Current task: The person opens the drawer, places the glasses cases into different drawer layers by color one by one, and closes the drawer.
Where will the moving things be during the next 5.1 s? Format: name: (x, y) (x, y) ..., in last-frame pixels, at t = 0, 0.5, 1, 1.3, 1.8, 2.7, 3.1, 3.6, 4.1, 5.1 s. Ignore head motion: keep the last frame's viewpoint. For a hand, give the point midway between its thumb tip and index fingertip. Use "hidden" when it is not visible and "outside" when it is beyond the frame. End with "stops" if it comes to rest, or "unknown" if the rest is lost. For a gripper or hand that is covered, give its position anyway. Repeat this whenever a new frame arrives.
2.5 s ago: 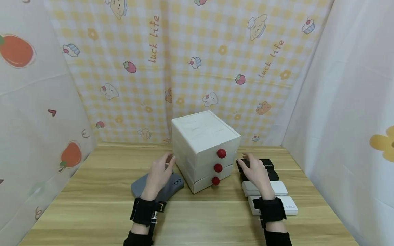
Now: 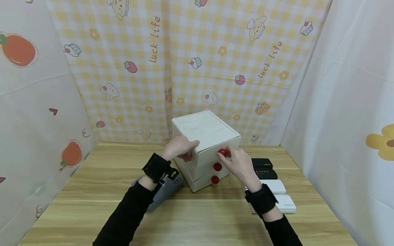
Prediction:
top cream drawer with red knob: (217, 152) (220, 153) (223, 157) (225, 159) (228, 163) (231, 164) (232, 165) stops
white rectangular glasses case: (276, 204) (276, 204) (276, 204) (276, 204) (276, 204) (276, 204) (276, 204) (276, 204) (276, 204) (268, 201)
right hand: (220, 157) (223, 160) (229, 167) (233, 172) (238, 178) (242, 183) (243, 188) (256, 196) (267, 207) (268, 206)

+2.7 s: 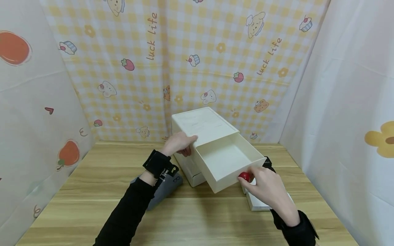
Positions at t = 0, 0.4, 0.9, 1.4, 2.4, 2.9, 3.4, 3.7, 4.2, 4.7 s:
white rectangular glasses case: (265, 204) (265, 204) (265, 204) (265, 204) (268, 202) (271, 188) (278, 149) (264, 137) (230, 148) (218, 157)
right hand: (241, 181) (242, 186) (255, 194) (266, 205) (266, 204) (271, 189) (280, 152) (264, 139) (231, 148) (221, 156)

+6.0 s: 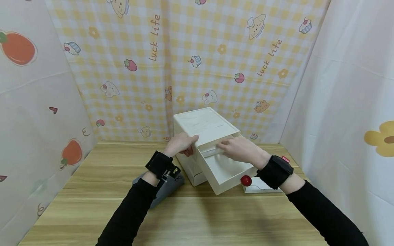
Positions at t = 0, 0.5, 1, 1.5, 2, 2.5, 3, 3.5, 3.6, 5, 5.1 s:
white glasses case with curved flap: (262, 186) (262, 186) (262, 186) (262, 186) (261, 183) (261, 185) (267, 170) (277, 145) (276, 140) (226, 159) (226, 160)
right hand: (219, 151) (247, 143) (261, 157) (259, 185) (259, 186) (259, 188) (268, 172) (277, 147) (277, 143) (226, 162) (225, 162)

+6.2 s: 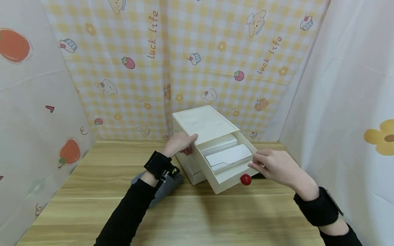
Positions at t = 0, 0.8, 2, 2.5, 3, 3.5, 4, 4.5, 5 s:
top cream drawer with red knob: (232, 173) (230, 168) (216, 146) stops
middle cream drawer with red knob: hidden hidden (213, 161) (213, 161) (212, 160) (212, 160) (212, 161) (213, 161) (219, 166)
right hand: (251, 169) (244, 177) (220, 150) (219, 158) (216, 164) (216, 163) (216, 163) (217, 163) (227, 174)

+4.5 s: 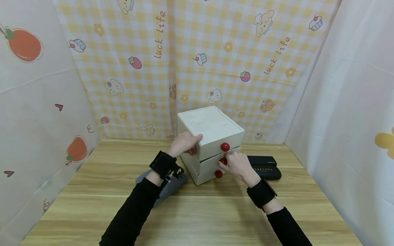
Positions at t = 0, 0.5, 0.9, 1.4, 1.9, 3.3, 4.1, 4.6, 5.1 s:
middle cream drawer with red knob: (217, 162) (224, 167) (228, 172) (230, 176) (230, 176) stops
black oval glasses case: (265, 173) (265, 173) (265, 173) (265, 173) (265, 173) (264, 170) (266, 166) (266, 148) (233, 167)
right hand: (222, 164) (232, 175) (238, 186) (242, 195) (242, 199) (256, 173) (257, 166) (257, 149) (223, 170)

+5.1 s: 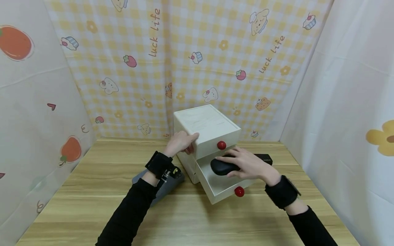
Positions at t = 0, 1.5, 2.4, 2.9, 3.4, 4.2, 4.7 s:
black oval glasses case: (229, 165) (215, 160) stops
black rectangular glasses case: (261, 158) (261, 158) (261, 158) (256, 159) (258, 159) (262, 147) (242, 167)
right hand: (220, 169) (211, 164) (246, 151) (248, 160) (250, 159) (255, 147) (231, 167)

